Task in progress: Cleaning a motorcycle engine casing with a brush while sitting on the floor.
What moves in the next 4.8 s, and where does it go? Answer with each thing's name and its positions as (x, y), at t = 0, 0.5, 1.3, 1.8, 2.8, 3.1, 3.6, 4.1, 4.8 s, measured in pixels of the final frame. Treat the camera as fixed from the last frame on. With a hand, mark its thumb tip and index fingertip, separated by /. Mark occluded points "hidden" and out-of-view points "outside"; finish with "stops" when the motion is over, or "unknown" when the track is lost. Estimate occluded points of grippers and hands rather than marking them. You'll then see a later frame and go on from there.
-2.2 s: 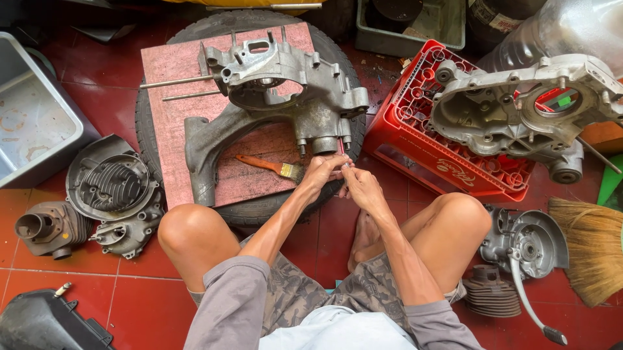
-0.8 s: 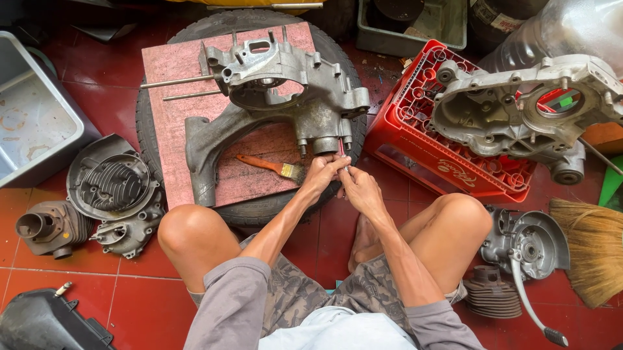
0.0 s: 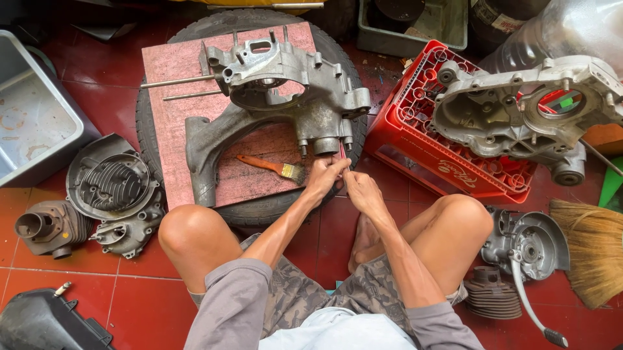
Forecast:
orange-handled paintbrush: (273, 166) (273, 166) (273, 166) (273, 166) (273, 166) (273, 166) (273, 166) (268, 162) (375, 170)
small silver and red screwdriver: (345, 160) (344, 159) (347, 160) (347, 161) (345, 159) (346, 159) (339, 163) (308, 161) (271, 159)
left hand: (350, 162)/(347, 168) (353, 156)/(356, 159) (354, 157)/(354, 161) (353, 158)/(356, 162) (351, 161)/(344, 167) (353, 159)/(352, 162) (348, 171)/(337, 171) (267, 167)/(265, 156) (269, 167)/(270, 156)
right hand: (344, 172)/(342, 190) (345, 167)/(341, 177) (348, 168)/(343, 171) (343, 172)/(343, 170) (343, 174)/(343, 183) (346, 171)/(342, 186) (336, 183)/(337, 192) (282, 175)/(279, 163) (366, 161)/(367, 149)

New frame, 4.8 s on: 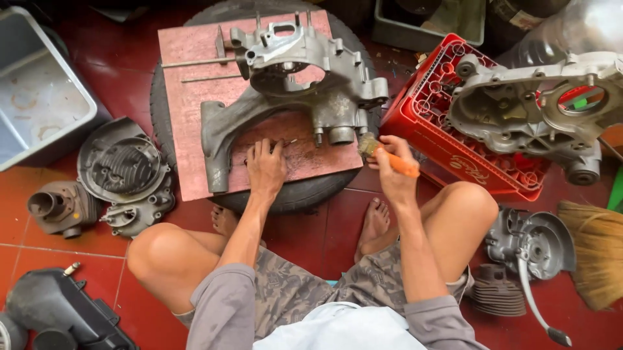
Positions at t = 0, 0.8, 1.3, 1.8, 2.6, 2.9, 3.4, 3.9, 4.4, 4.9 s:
orange-handled paintbrush: (389, 158) (377, 158) (368, 152) (391, 121) (326, 138) (336, 131) (339, 153) (345, 164) (351, 173) (345, 164)
small silver and red screwdriver: (283, 146) (263, 155) stops
left hand: (280, 154)/(281, 143) (324, 149)/(329, 133) (319, 143)/(322, 131) (319, 136)/(322, 146) (317, 148)/(325, 151) (323, 138)/(324, 149) (318, 144)/(322, 143) (307, 146)/(312, 131) stops
right hand: (380, 150)/(381, 138) (364, 152)/(361, 142) (354, 141)/(354, 133) (377, 114)/(374, 109) (312, 141)/(306, 136) (325, 129)/(316, 124) (322, 155)/(318, 151) (333, 157)/(331, 156) (336, 154)/(339, 150) (329, 151)/(330, 149)

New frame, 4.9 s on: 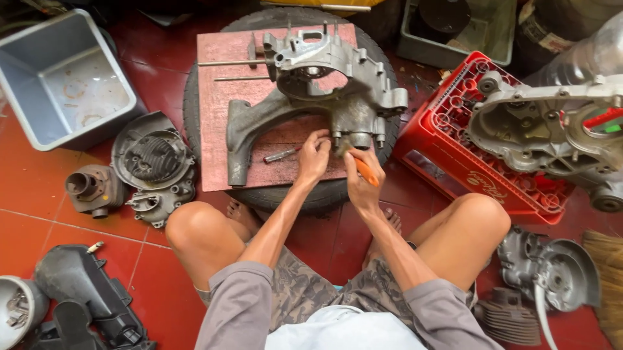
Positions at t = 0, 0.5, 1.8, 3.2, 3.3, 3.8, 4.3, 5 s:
orange-handled paintbrush: (360, 165) (358, 142) (319, 168) (356, 161) (357, 155) (398, 139) (387, 155) (424, 135)
left hand: (329, 144)/(330, 133) (327, 149)/(329, 135) (283, 130)/(275, 122) (290, 128)/(280, 118) (300, 127)/(286, 117) (342, 143)/(325, 122) (342, 143)/(330, 113) (341, 145)/(331, 114)
right hand: (346, 152)/(347, 150) (338, 130)/(341, 115) (317, 167)/(308, 163) (344, 155)/(341, 153) (345, 154)/(344, 153) (387, 135)/(387, 133) (378, 150)/(380, 153) (420, 127)/(422, 127)

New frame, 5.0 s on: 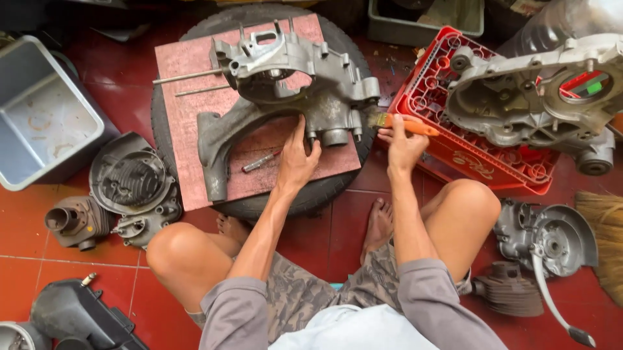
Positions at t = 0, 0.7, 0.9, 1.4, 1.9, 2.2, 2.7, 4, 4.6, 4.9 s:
orange-handled paintbrush: (401, 123) (360, 61) (351, 53) (346, 113) (349, 95) (338, 108) (315, 119) (332, 140) (373, 118) (395, 89)
left hand: (317, 145)/(303, 115) (315, 144)/(301, 116) (317, 145)/(302, 115) (317, 145)/(300, 117) (310, 162)/(294, 148) (287, 163)/(270, 143) (299, 167)/(289, 143) stops
right hand: (396, 117)/(399, 116) (349, 50)/(353, 52) (347, 42)/(350, 48) (339, 102)/(340, 106) (352, 99)/(356, 90) (336, 120)/(326, 120) (321, 130)/(313, 133) (328, 151)/(325, 147) (365, 124)/(366, 123) (396, 86)/(395, 86)

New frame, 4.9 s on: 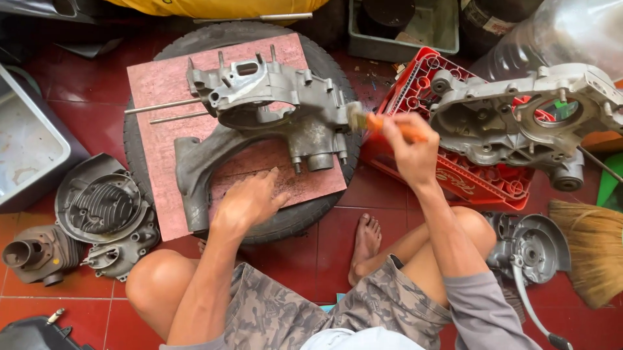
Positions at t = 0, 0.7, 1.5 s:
orange-handled paintbrush: (384, 124) (358, 154) (279, 193)
left hand: (286, 196)/(273, 172) (265, 187)/(256, 170) (247, 194)/(244, 178)
right hand: (385, 122)/(384, 121) (360, 143)/(364, 142) (283, 202)/(281, 198)

